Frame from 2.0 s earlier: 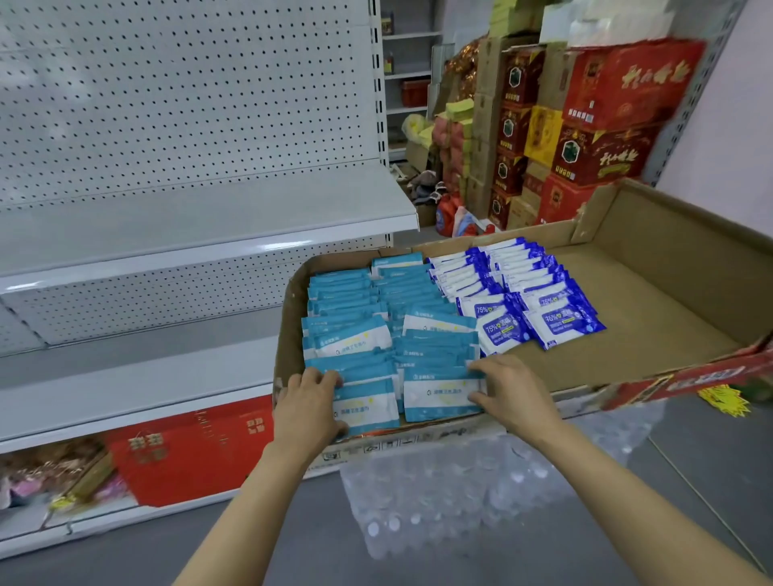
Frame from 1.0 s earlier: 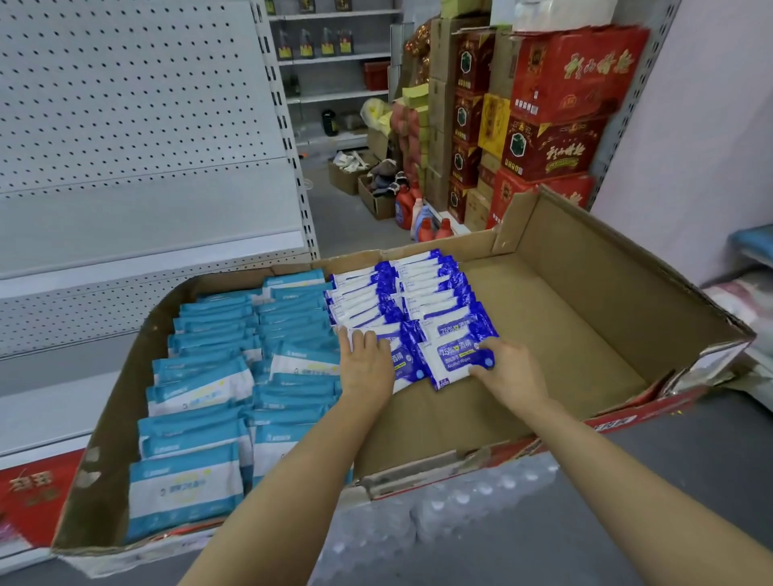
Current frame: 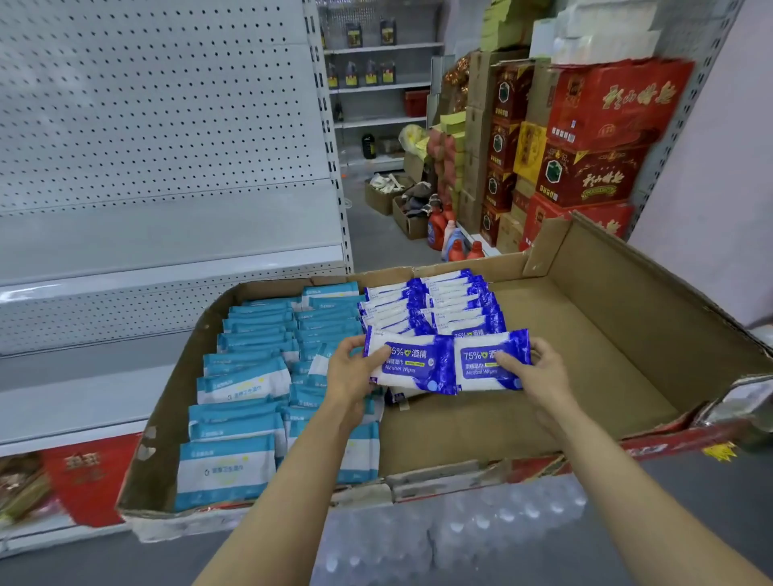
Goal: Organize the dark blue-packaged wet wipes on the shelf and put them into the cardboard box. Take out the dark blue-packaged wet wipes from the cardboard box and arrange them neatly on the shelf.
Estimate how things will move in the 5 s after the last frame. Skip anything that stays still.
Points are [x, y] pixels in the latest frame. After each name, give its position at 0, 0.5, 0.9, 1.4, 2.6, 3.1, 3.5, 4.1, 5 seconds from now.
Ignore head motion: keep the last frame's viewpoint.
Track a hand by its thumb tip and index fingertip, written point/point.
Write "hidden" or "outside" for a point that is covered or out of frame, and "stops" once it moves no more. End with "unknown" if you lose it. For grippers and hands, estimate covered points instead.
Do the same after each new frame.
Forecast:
dark blue and white wet wipes pack: [409, 361] [265, 349] [61, 381] outside outside outside outside outside hidden
dark blue and white wet wipes pack: [492, 361] [361, 348] [185, 366] [41, 349] outside outside outside outside outside
left hand: [388, 347]/[372, 340] [229, 349]/[217, 342] [3, 392]/[7, 381] outside outside outside outside outside outside
right hand: [494, 353]/[507, 345] [359, 343]/[372, 328] [165, 363]/[184, 344] outside/[26, 324] outside outside outside outside outside

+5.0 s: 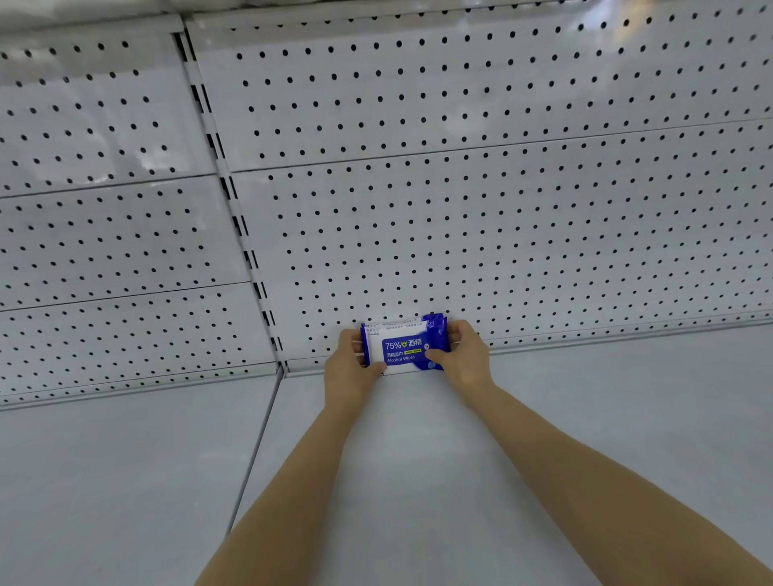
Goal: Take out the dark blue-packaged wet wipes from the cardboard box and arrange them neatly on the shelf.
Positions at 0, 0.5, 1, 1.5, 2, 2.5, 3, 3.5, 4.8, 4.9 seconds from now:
left hand: [384, 364]/[367, 336] [388, 366]/[366, 340] [391, 359]/[379, 334] [495, 451]/[490, 410] outside unknown
right hand: [428, 353]/[441, 329] [431, 363]/[448, 335] [449, 366]/[462, 342] [565, 461]/[574, 431] outside unknown

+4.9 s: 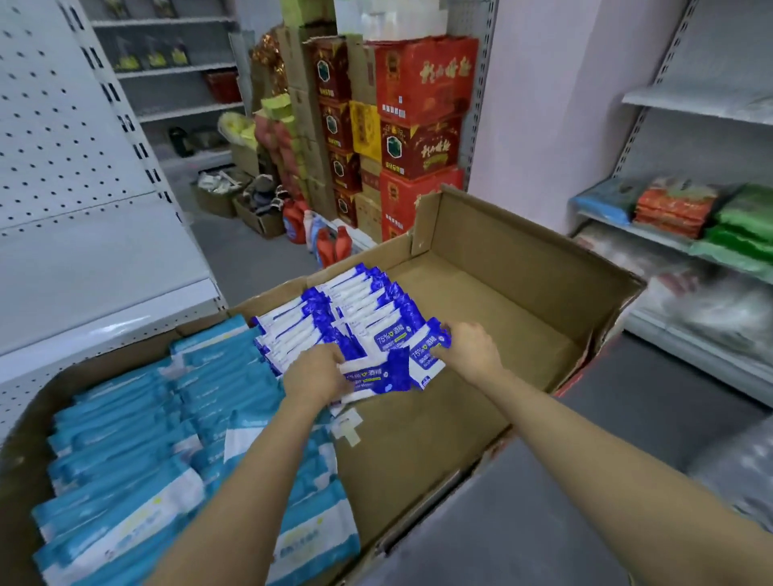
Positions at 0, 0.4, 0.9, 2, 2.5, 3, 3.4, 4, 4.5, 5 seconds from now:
dark blue and white wet wipes pack: [373, 375] [346, 355] [266, 391] hidden hidden hidden hidden outside outside outside
dark blue and white wet wipes pack: [426, 352] [420, 355] [367, 348] outside outside outside outside outside outside outside
left hand: [352, 384]/[343, 365] [326, 355]/[315, 349] [227, 400]/[182, 382] unknown
right hand: [441, 349]/[448, 345] [420, 349]/[441, 342] [377, 346]/[387, 308] outside outside outside outside outside outside outside

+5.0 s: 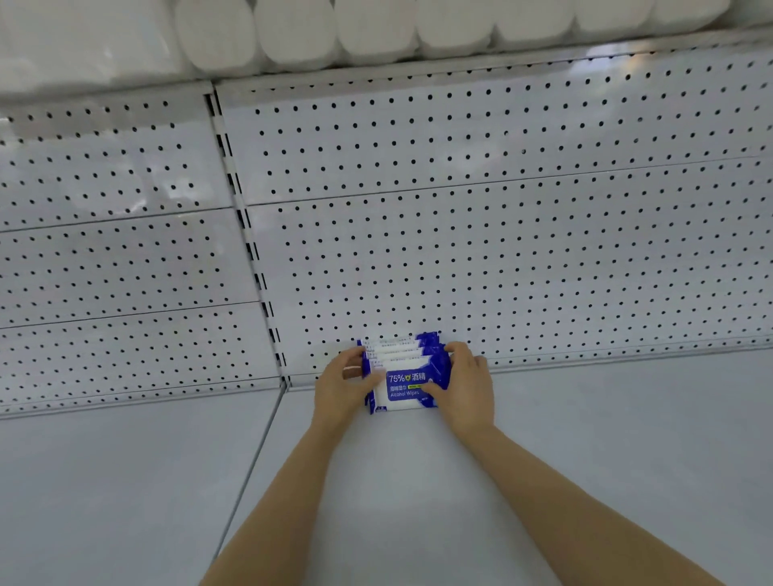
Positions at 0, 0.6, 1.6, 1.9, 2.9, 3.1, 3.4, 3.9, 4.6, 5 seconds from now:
left hand: [378, 369]/[366, 350] [379, 392]/[364, 344] [430, 408]/[424, 366] [517, 451]/[516, 400] unknown
right hand: [424, 385]/[443, 352] [412, 390]/[430, 349] [498, 419]/[517, 385] [621, 490]/[644, 454] unknown

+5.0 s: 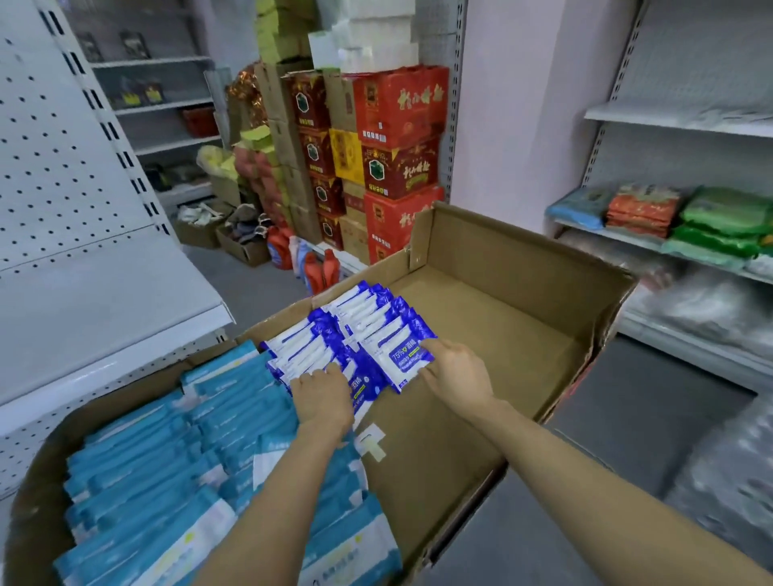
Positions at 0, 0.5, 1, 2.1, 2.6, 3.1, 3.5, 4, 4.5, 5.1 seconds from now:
dark blue and white wet wipes pack: [361, 385] [355, 359] [318, 366] outside hidden hidden hidden hidden outside outside
dark blue and white wet wipes pack: [406, 352] [412, 359] [396, 342] outside outside outside outside outside outside outside
left hand: [343, 405]/[330, 377] [347, 362]/[324, 348] [301, 375]/[273, 362] unknown
right hand: [427, 366]/[423, 344] [408, 361]/[427, 334] [412, 331]/[408, 295] outside outside outside unknown

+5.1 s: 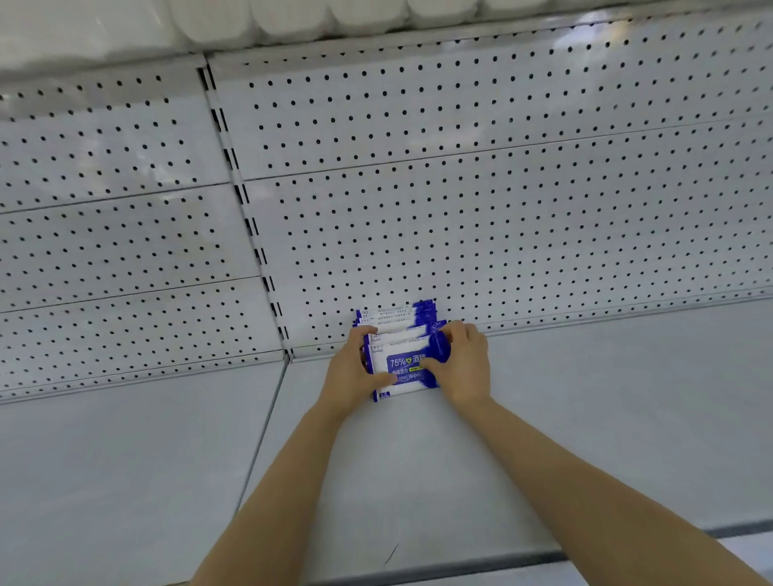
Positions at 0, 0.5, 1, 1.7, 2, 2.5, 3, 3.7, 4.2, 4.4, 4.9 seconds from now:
dark blue and white wet wipes pack: [407, 365] [401, 350] [403, 355] [403, 360] [410, 374] [413, 393] [413, 393] hidden hidden hidden hidden
left hand: [396, 378]/[378, 334] [383, 359]/[362, 324] [389, 376]/[362, 320] [386, 385]/[353, 318] [395, 396]/[368, 330] [463, 442]/[450, 400] outside unknown
right hand: [423, 361]/[440, 337] [426, 353]/[435, 314] [417, 369]/[438, 324] [436, 374]/[456, 336] [442, 388]/[461, 350] [519, 450]/[530, 419] outside unknown

